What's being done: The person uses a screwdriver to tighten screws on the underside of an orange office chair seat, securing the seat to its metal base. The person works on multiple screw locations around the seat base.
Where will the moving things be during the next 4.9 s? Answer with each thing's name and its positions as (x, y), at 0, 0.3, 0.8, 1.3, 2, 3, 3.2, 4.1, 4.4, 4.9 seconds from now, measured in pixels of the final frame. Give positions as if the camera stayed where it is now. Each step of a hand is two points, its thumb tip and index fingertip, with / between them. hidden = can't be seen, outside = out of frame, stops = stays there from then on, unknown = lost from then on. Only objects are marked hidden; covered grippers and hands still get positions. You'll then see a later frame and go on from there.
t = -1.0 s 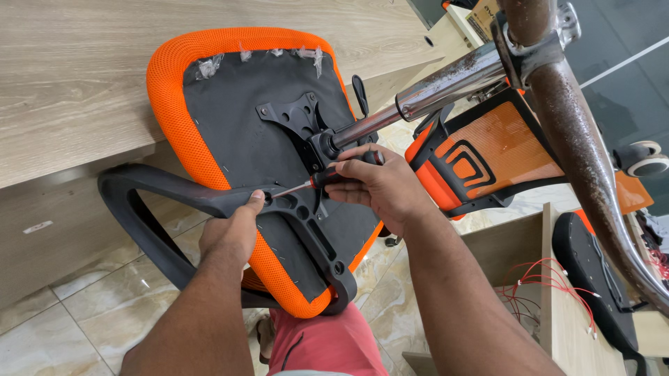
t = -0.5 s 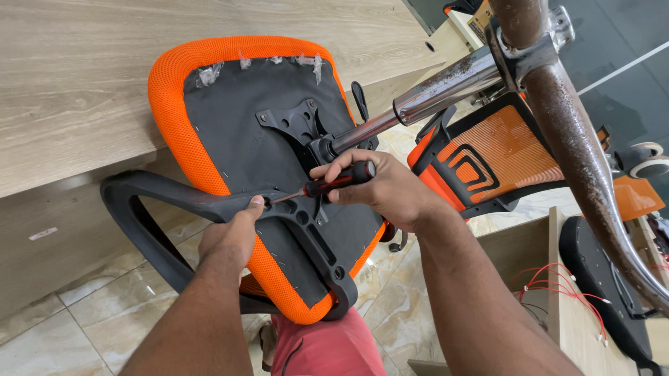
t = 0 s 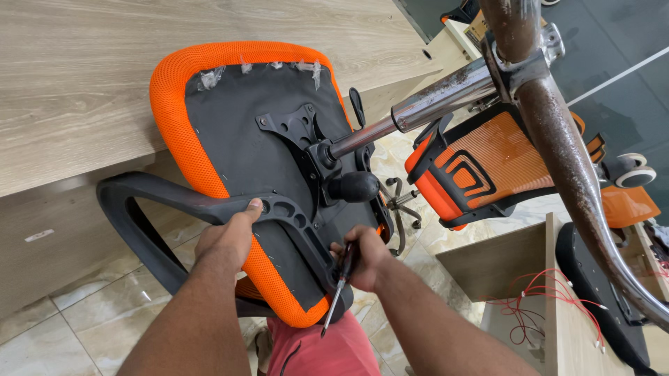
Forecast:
red and black screwdriver: (342, 280) (339, 285) (347, 284) (371, 273) (368, 265) (351, 240) (348, 234) (344, 222) (357, 205) (349, 214)
orange office chair with metal base: (305, 175) (304, 176) (313, 185) (327, 195) (321, 197) (337, 186) (342, 188) (347, 173) (349, 159) (344, 172)
left hand: (256, 204)/(233, 228) (255, 205)/(233, 228) (270, 208)/(247, 217) (274, 209)/(259, 228) (252, 176)/(227, 208) (263, 195)/(266, 214) (269, 211)/(284, 221) (257, 179)/(256, 194) (254, 172)/(249, 188) (262, 165)/(251, 183)
right hand: (348, 234)/(343, 240) (329, 242)/(327, 249) (317, 234)/(317, 245) (333, 229)/(333, 241) (321, 220)/(320, 231) (311, 211)/(311, 218) (310, 206)/(307, 215) (309, 190)/(314, 211) (317, 182)/(321, 194) (311, 195)/(313, 206)

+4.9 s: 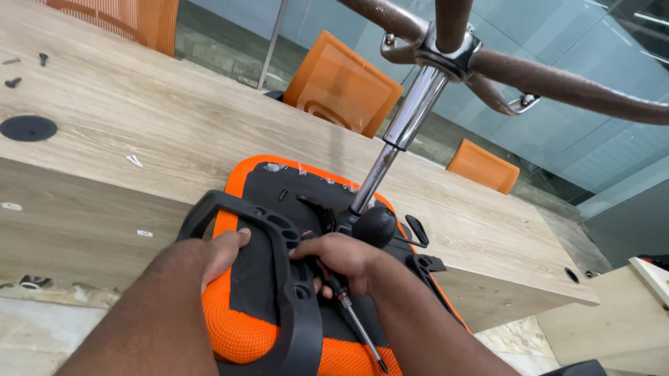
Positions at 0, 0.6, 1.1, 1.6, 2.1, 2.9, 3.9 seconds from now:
red and black screwdriver: (341, 296) (337, 300) (355, 272) (354, 259) (361, 246) (331, 150) (299, 150)
orange office chair with metal base: (334, 236) (329, 233) (336, 215) (337, 213) (337, 205) (345, 233) (344, 235)
left hand: (246, 205)/(247, 238) (245, 202)/(243, 237) (246, 203)/(243, 239) (236, 198)/(233, 237) (236, 203)/(235, 246) (248, 200)/(217, 177) (272, 200)/(263, 205)
right hand: (293, 253)/(294, 269) (287, 253)/(291, 271) (304, 231)/(306, 243) (299, 221)/(300, 230) (307, 206)/(317, 224) (347, 124)/(352, 118) (288, 166)/(285, 147)

